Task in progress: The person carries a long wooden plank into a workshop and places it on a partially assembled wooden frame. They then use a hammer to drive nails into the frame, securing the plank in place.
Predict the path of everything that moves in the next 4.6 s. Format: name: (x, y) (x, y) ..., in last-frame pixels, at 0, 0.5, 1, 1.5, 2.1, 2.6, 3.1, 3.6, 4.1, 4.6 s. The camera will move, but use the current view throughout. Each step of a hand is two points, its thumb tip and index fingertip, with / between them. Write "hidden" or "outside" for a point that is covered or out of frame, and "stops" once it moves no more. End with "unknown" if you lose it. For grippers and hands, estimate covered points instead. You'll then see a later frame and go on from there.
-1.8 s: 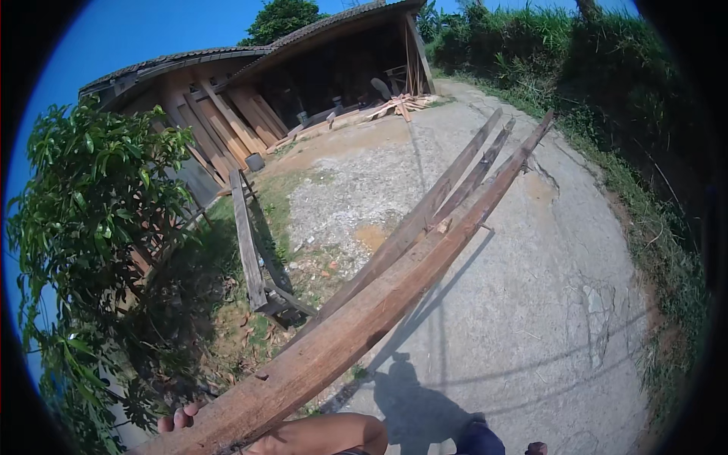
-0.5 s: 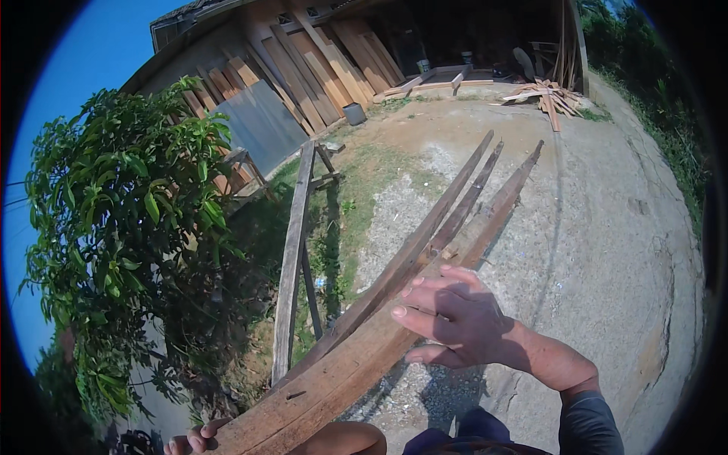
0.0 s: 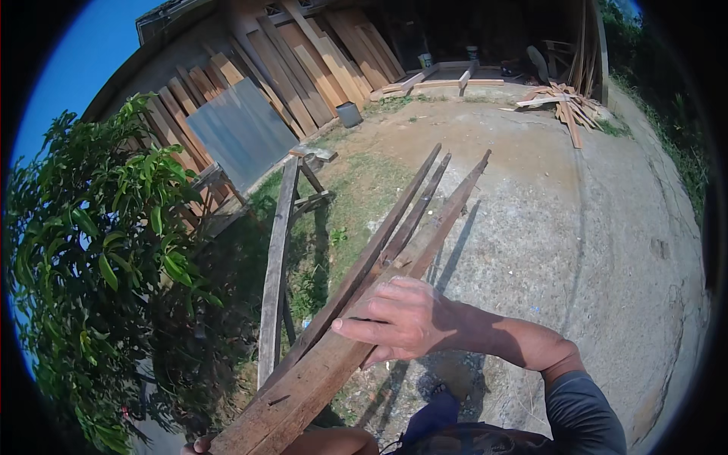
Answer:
long brown wooden plank: (293, 400) (311, 162) (309, 74) (301, 55) (281, 45) (296, 48) (308, 50) (310, 54) (311, 53) (320, 48)
pair of weathered dark wooden strips: hidden (317, 153) (308, 79) (281, 44) (263, 62) (262, 75) (273, 80) (280, 79) (278, 70) (278, 64)
right hand: (369, 366)/(335, 324) (368, 171)/(345, 142) (339, 87)/(330, 82) (325, 72)/(321, 67) (326, 52)/(326, 54) (333, 61)/(335, 65) (340, 63)/(343, 68) (337, 64)/(339, 69) (327, 67)/(329, 71) (328, 68)/(329, 71)

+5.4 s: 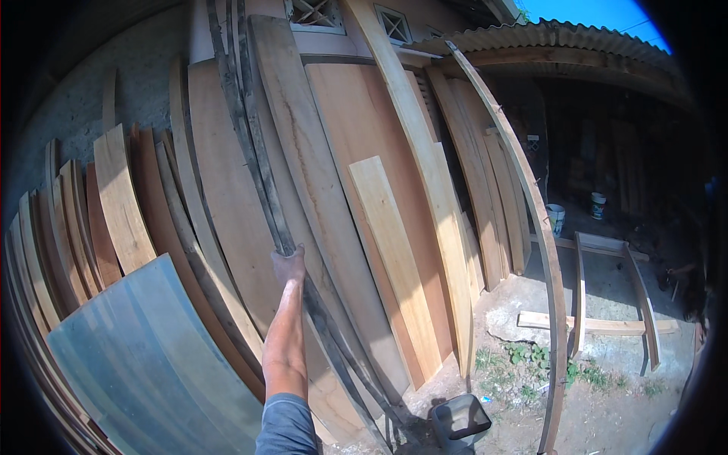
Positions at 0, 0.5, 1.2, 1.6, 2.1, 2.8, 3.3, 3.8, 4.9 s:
long brown wooden plank: (545, 233) (560, 319) (562, 304) (594, 334) (619, 316) (632, 291) (639, 273) (637, 256) (631, 233)
pair of weathered dark wooden strips: (280, 231) (274, 249) (294, 284) (294, 284) (294, 284) hidden hidden hidden hidden
left hand: (300, 245)/(279, 250) (293, 249)/(267, 250) (301, 288)/(275, 278) (470, 383)/(464, 371) (548, 409)/(544, 402) (610, 342)/(606, 339) (568, 347)/(568, 353) (588, 327)/(587, 332) (598, 245)/(595, 249)
right hand: (542, 434)/(533, 442) outside outside outside (606, 441)/(604, 443) (642, 376)/(644, 375) (654, 330)/(656, 334) (656, 294)/(658, 300) (641, 253)/(645, 258)

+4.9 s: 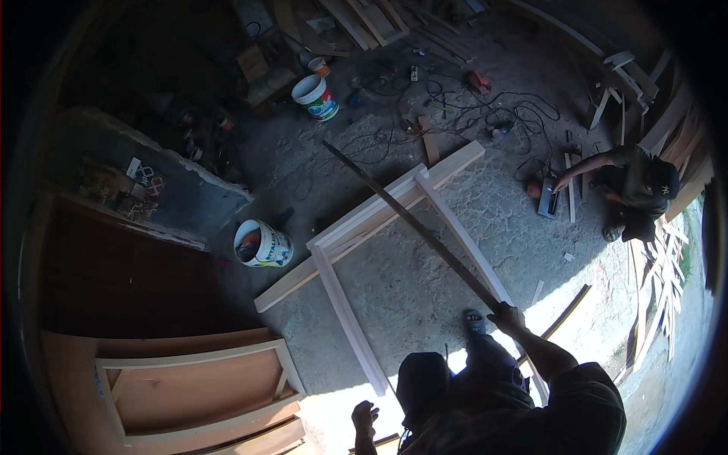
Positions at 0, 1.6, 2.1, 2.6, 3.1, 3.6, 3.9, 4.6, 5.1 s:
long brown wooden plank: (432, 241) (443, 216) stops
left hand: (367, 403)/(367, 401) (377, 234)/(361, 221) (380, 225)/(351, 204) (382, 225)/(358, 204) (392, 223)/(371, 199) (396, 223)/(382, 197) (399, 222)/(387, 196) (405, 223)/(395, 195) (409, 224)/(398, 195)
right hand: (487, 318)/(499, 309) (414, 238)/(419, 227) (368, 239)/(369, 233) (371, 238)/(371, 234) (381, 234)/(382, 232) (388, 232)/(388, 231) (390, 232)/(390, 230) (395, 230)/(396, 229) (398, 228)/(400, 227)

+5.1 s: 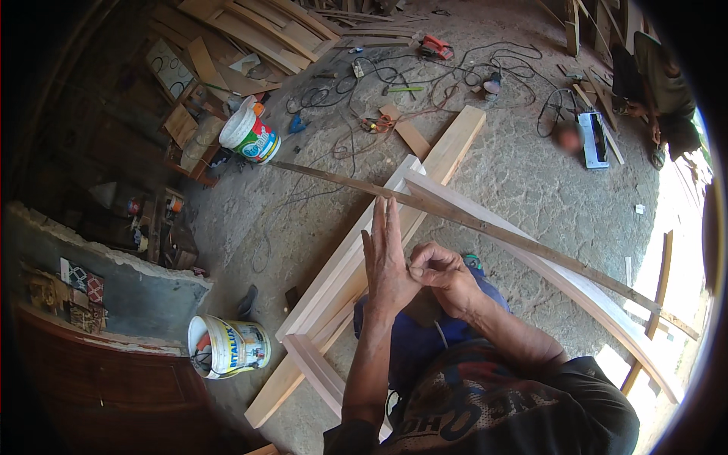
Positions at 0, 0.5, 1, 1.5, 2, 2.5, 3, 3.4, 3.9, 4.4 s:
left hand: (433, 256)/(388, 200) (431, 252)/(382, 196) (430, 257)/(381, 199) (433, 253)/(386, 199) (438, 257)/(395, 197) (437, 254)/(399, 196) (435, 249)/(406, 194) (445, 251)/(411, 192) (448, 245)/(401, 190) (462, 249)/(384, 186)
right hand: (414, 275)/(418, 271) (410, 279)/(409, 269) (405, 279)/(407, 272) (407, 277)/(410, 270) (414, 276)/(417, 271) (416, 274)/(422, 271) (418, 272)/(422, 269) (425, 269)/(427, 267) (443, 235)/(436, 249) (456, 249)/(447, 243)

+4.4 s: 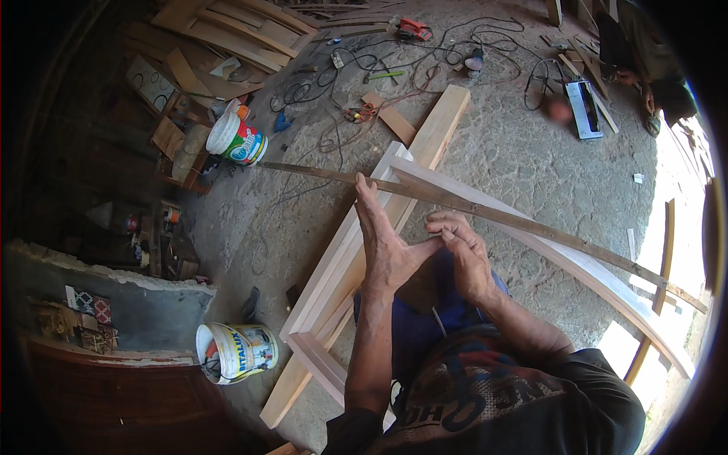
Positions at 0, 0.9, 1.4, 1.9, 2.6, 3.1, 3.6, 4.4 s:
left hand: (447, 238)/(357, 180) (441, 243)/(373, 179) (438, 229)/(369, 178) (440, 239)/(372, 177) (441, 246)/(377, 181) (440, 246)/(379, 180) (433, 246)/(383, 182) (436, 250)/(396, 185)
right hand: (441, 238)/(431, 232) (411, 259)/(413, 257) (428, 218)/(420, 230) (409, 263)/(411, 251) (409, 262)/(410, 260) (410, 260)/(410, 257) (412, 260)/(409, 258) (417, 260)/(417, 259)

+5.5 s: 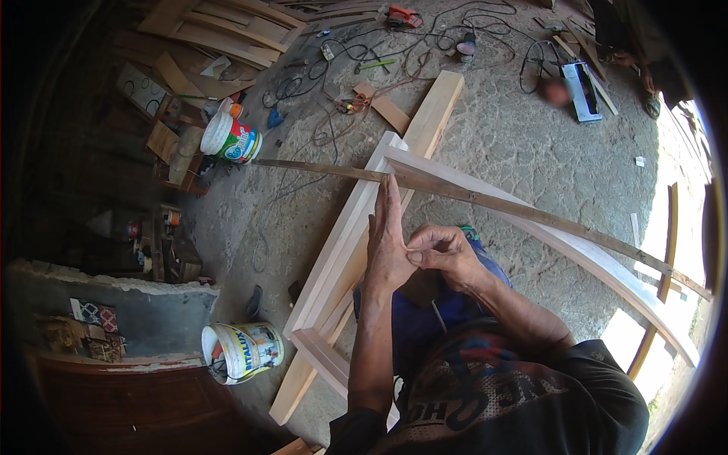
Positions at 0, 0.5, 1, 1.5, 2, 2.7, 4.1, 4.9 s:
hammer with green handle: (375, 64) (375, 64) (375, 64) (375, 64) (375, 64) (375, 64) (434, 111) (502, 243)
left hand: (433, 242)/(387, 175) (430, 239)/(391, 176) (433, 236)/(404, 188) (431, 239)/(400, 196) (354, 149)/(338, 148) (393, 152)/(359, 140) (367, 135)/(359, 136) (408, 200)/(402, 183)
right hand: (412, 257)/(412, 254) (417, 246)/(415, 251) (420, 240)/(420, 252) (434, 194)/(436, 209) (431, 128)/(431, 120) (428, 138)/(427, 124) (430, 146)/(438, 145) (486, 267)/(494, 272)

